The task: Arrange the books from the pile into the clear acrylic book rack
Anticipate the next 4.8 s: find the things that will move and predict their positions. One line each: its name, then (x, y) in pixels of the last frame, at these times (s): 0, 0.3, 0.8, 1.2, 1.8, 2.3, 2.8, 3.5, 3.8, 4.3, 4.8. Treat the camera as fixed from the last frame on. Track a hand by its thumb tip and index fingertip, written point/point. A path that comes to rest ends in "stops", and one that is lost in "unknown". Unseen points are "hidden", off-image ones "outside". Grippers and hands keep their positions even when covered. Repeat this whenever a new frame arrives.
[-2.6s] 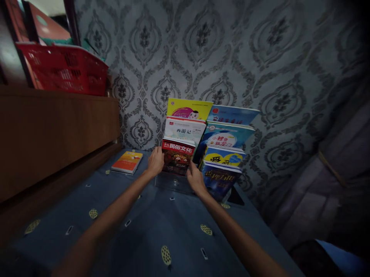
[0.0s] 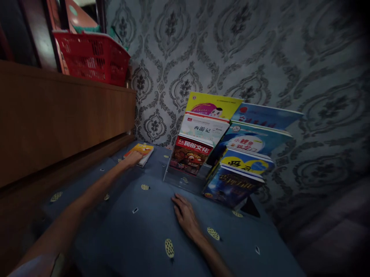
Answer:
orange and yellow paperback book: (139, 153) (141, 162) (142, 168) (140, 177) (157, 210) (179, 218) (178, 219) (178, 219) (178, 220) (181, 221) (183, 220)
left hand: (141, 158)/(143, 160) (139, 152)/(139, 153) (145, 160)/(142, 156) (146, 166)/(144, 163) (158, 191)/(162, 185) (164, 185)/(167, 184) (158, 185)/(163, 181) (166, 192)/(170, 191) (173, 200)/(178, 192) (187, 228)/(194, 210) (188, 258)/(202, 245)
right hand: (175, 206)/(171, 198) (175, 206)/(171, 198) (175, 206)/(170, 198) (175, 206)/(170, 198) (179, 199)/(173, 192) (179, 204)/(173, 197) (159, 198)/(153, 191) (187, 204)/(182, 194) (190, 202)/(184, 192) stops

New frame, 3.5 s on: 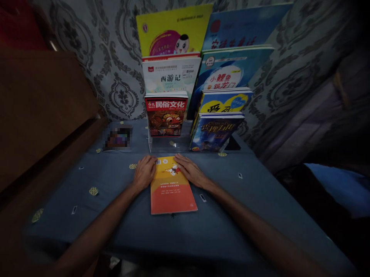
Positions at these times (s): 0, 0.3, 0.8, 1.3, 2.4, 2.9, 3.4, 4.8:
orange and yellow paperback book: (171, 183) (171, 183) (171, 184) (171, 183) (170, 184) (171, 200) (175, 232) (169, 181)
left hand: (155, 164)/(159, 161) (164, 168)/(167, 158) (181, 186)/(185, 168) (186, 211)/(197, 194) (161, 191)/(164, 171) (158, 258)/(166, 209) (147, 254)/(160, 227) (150, 170)/(151, 155)
right hand: (178, 165)/(171, 158) (179, 164)/(172, 156) (181, 162)/(173, 154) (179, 164)/(173, 155) (175, 169)/(171, 159) (176, 183)/(170, 171) (191, 207)/(179, 193) (157, 175)/(150, 163)

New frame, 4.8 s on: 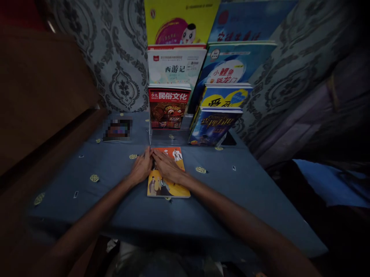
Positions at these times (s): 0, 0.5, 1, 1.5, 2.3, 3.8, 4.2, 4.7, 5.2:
orange and yellow paperback book: (168, 171) (167, 171) (168, 171) (168, 171) (167, 171) (166, 170) (167, 165) (167, 166) (157, 170)
left hand: (150, 160)/(152, 146) (151, 160)/(152, 146) (158, 162)/(161, 153) (178, 182)/(189, 177) (156, 176)/(163, 166) (154, 169)/(155, 158) (157, 163)/(156, 152) (157, 157)/(156, 147) (154, 155)/(156, 148)
right hand: (156, 165)/(150, 154) (169, 157)/(166, 149) (179, 155)/(173, 147) (179, 155)/(173, 147) (173, 159)/(170, 150) (172, 183)/(172, 165) (170, 162)/(169, 150) (171, 153)/(171, 145) (174, 156)/(173, 151)

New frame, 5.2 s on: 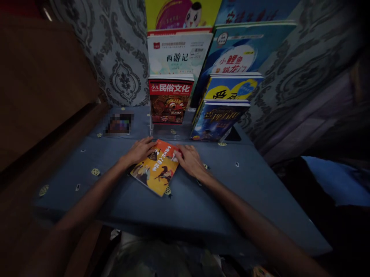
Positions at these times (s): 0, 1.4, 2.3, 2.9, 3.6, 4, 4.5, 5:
orange and yellow paperback book: (157, 165) (153, 161) (148, 164) stops
left hand: (155, 150)/(156, 143) (168, 165)/(163, 167) (148, 191)/(156, 172) (151, 182)/(155, 172) (149, 182)/(155, 174) (146, 179)/(154, 170) (144, 149)/(148, 143) (143, 148)/(146, 141)
right hand: (175, 151)/(173, 146) (192, 149)/(184, 145) (169, 153)/(163, 151) (166, 158)/(160, 154) (164, 183)/(156, 181) (162, 183)/(154, 177) (160, 150)/(157, 143) (155, 171)/(156, 153)

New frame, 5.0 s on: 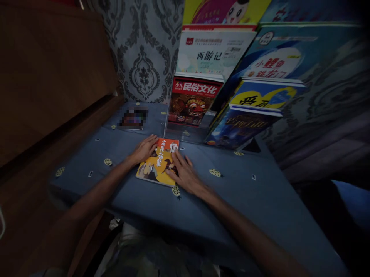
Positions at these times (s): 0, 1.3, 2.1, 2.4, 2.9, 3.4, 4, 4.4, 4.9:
orange and yellow paperback book: (160, 161) (162, 159) (172, 164) (172, 165) (172, 164) (172, 165) (171, 168) (170, 203) (183, 162)
left hand: (156, 145)/(159, 139) (153, 145)/(154, 142) (149, 169)/(162, 163) (158, 159)/(165, 153) (185, 155)/(190, 148) (180, 183)/(193, 180) (159, 197)/(168, 171) (142, 216)/(161, 206) (164, 155)/(168, 148)
right hand: (167, 170)/(169, 152) (176, 164)/(176, 151) (191, 168)/(180, 163) (185, 164)/(177, 156) (198, 152)/(194, 141) (193, 155)/(187, 146) (181, 182)/(177, 165) (186, 238)/(178, 208) (205, 174)/(198, 168)

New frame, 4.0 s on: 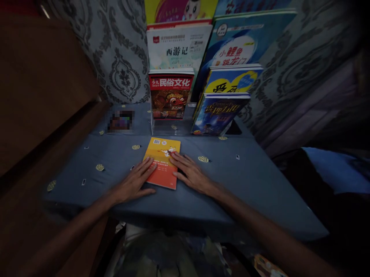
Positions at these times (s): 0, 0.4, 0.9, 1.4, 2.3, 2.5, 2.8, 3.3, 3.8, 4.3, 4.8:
orange and yellow paperback book: (161, 162) (164, 194) (168, 154) (169, 152) (171, 107) (170, 103) (172, 107) (175, 109) (175, 112) (170, 114) (169, 115)
left hand: (154, 190)/(158, 165) (140, 212)/(155, 198) (149, 149)/(154, 143) (155, 149)/(154, 139) (158, 111)/(157, 101) (157, 108)/(156, 98) (156, 109)/(155, 102) (157, 112)/(157, 113) (160, 113)/(160, 113) (153, 101)/(154, 104) (155, 108)/(152, 107)
right hand: (173, 173)/(167, 159) (183, 222)/(171, 196) (189, 160)/(183, 156) (186, 157)/(183, 149) (185, 107)/(184, 103) (184, 102)/(183, 99) (184, 106)/(183, 103) (189, 112)/(189, 103) (191, 110)/(192, 97) (183, 117)/(185, 104) (181, 121)/(185, 105)

